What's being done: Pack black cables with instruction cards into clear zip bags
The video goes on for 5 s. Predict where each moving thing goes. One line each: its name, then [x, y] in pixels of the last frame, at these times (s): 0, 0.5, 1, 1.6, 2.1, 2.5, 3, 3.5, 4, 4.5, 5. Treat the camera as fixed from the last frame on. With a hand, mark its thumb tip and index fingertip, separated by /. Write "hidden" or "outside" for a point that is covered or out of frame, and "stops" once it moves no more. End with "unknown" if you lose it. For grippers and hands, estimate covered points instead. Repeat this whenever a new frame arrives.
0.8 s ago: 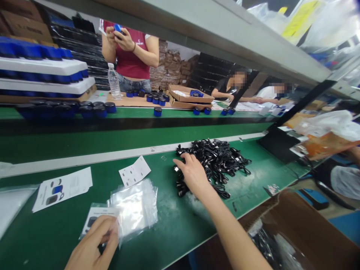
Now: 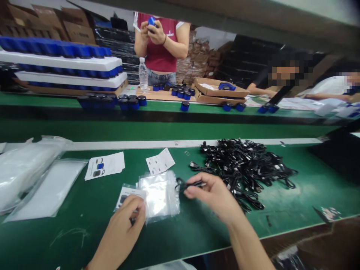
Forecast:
clear zip bag: [130, 200] [131, 196] [133, 194] [134, 197] [148, 224] [137, 230] [152, 233] [154, 232] [146, 229] [145, 237] [137, 244]
white instruction card: [129, 199] [130, 195] [132, 191] [133, 195] [148, 225] [137, 235] [152, 238] [155, 237] [146, 239] [145, 242] [136, 250]
coiled black cable: [188, 185] [152, 206] [138, 219] [141, 205] [147, 222] [133, 227] [152, 235] [155, 235] [145, 243] [145, 241] [135, 248]
left hand: [145, 206]/[145, 216] [140, 210]/[143, 212] [144, 210]/[144, 219] [144, 219]/[148, 224] [154, 233]/[153, 216] [148, 216]/[141, 223] [139, 215]/[142, 223] [144, 213]/[145, 223] [137, 215]/[143, 223] [140, 215]/[142, 227] [138, 221]/[141, 234]
right hand: [184, 188]/[184, 184] [160, 209]/[155, 207] [150, 216]/[145, 213] [153, 211]/[146, 222] [151, 221]/[161, 223] [151, 225]/[150, 220] [161, 214]/[163, 223] [156, 214]/[160, 224] [148, 218]/[146, 235] [151, 213]/[154, 226] [143, 225]/[146, 237]

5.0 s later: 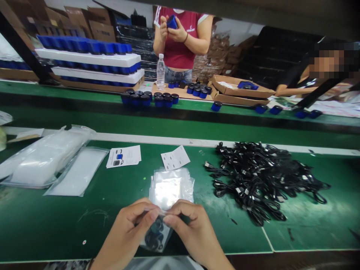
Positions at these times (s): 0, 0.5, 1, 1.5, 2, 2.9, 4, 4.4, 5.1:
clear zip bag: hidden [168, 191] [168, 191] [168, 192] [164, 197] [166, 202] [158, 190] [155, 196] [157, 190]
right hand: [163, 215]/[165, 227] [167, 202]/[161, 193] [163, 203]/[165, 190] [172, 197]/[172, 183] [170, 204]/[179, 208] [168, 199]/[169, 205] [169, 207]/[164, 208] [170, 209]/[163, 220] [173, 207]/[168, 212]

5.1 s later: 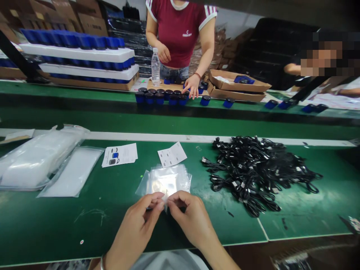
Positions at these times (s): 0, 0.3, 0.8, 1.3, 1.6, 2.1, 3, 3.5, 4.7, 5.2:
clear zip bag: [154, 187] [155, 190] [158, 210] [144, 194] [143, 194] [133, 194] [132, 185] [124, 170] [146, 194] [144, 198]
white instruction card: hidden hidden hidden hidden [170, 155] [173, 152] [170, 152] [141, 208] [151, 196] [148, 198]
left hand: [162, 206]/[164, 199] [161, 207]/[162, 205] [155, 209]/[154, 224] [157, 207]/[155, 220] [148, 208]/[146, 222] [140, 204]/[138, 217] [135, 187]/[137, 195] [126, 178]/[129, 184] unknown
right hand: [170, 204]/[165, 208] [168, 207]/[160, 211] [166, 213]/[159, 210] [169, 204]/[164, 211] [166, 199]/[164, 204] [159, 166]/[169, 148] [174, 153]/[172, 161] [145, 208]/[150, 189] [156, 218]/[159, 196] [155, 208]/[150, 204]

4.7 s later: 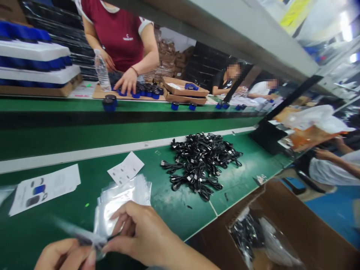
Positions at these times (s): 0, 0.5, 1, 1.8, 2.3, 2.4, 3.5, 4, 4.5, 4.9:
clear zip bag: [82, 233] [82, 238] [80, 233] [76, 225] [84, 227] [86, 230] [85, 263] [96, 252] [98, 253] [99, 257]
white instruction card: [83, 235] [84, 237] [79, 233] [70, 226] [77, 227] [80, 231] outside [87, 261] [89, 262] [91, 269]
coiled black cable: hidden hidden [169, 164] [116, 226] [96, 235] [93, 236] [83, 265] [95, 252] outside outside
right hand: [96, 259]/[104, 227] [101, 244]/[93, 242] [163, 168]/[158, 162] [117, 230]/[116, 225] [106, 237]/[100, 234] [108, 234]/[102, 241] [112, 232]/[111, 243] [105, 237]/[105, 237] [94, 251]/[104, 254] [105, 240]/[103, 256]

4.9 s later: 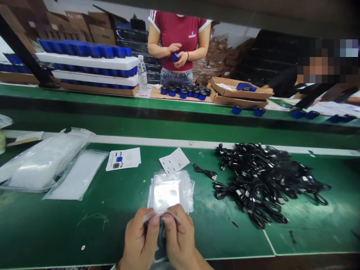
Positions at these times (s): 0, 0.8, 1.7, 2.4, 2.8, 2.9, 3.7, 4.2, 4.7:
clear zip bag: [161, 224] [164, 246] [169, 236] [153, 240] hidden hidden hidden hidden hidden
white instruction card: [161, 231] [164, 251] [169, 240] [153, 243] hidden hidden hidden hidden hidden
coiled black cable: [161, 236] [166, 250] [167, 240] [152, 242] hidden hidden hidden hidden hidden
clear zip bag: hidden hidden hidden hidden [167, 197] [167, 197] [166, 204] [158, 204] [153, 205]
left hand: [156, 214]/[160, 219] [162, 218]/[159, 229] [160, 222]/[159, 234] [143, 230]/[140, 241] unknown
right hand: [165, 213]/[163, 226] [167, 216]/[172, 228] [169, 221]/[171, 231] [154, 236]/[154, 226] [163, 215]/[160, 201] [167, 208]/[162, 207] [174, 211]/[173, 206] [161, 208]/[167, 215] [158, 207]/[154, 219]

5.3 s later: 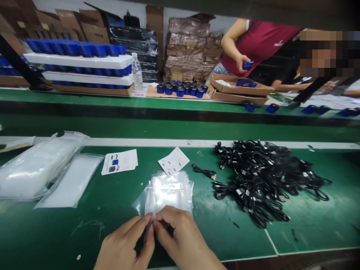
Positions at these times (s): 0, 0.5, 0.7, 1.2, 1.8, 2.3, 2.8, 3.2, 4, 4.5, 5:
clear zip bag: [145, 208] [140, 207] [137, 209] [144, 206] [138, 208] [142, 208] [143, 210] [143, 210] [135, 175] [121, 171] [141, 181]
white instruction card: [174, 161] [174, 161] [174, 161] [174, 161] [176, 154] [175, 156] [169, 167] [165, 165] [141, 210] [139, 217] [148, 216]
left hand: [151, 226]/[155, 218] [149, 219]/[149, 233] [151, 221]/[151, 233] [138, 221]/[136, 236] [133, 219]/[129, 233] [139, 218]/[135, 231] [141, 220]/[135, 233] [140, 220]/[136, 234] [127, 186]/[130, 195] [116, 184]/[119, 198] [135, 199]/[137, 203]
right hand: [159, 225]/[152, 232] [159, 229]/[147, 214] [163, 221]/[153, 226] [162, 205]/[161, 211] [162, 174]/[168, 158] [166, 167]/[169, 162] [161, 158]/[171, 170] [160, 170]/[169, 167] [148, 218]/[140, 218] [128, 234]/[132, 232] [157, 221]/[150, 215]

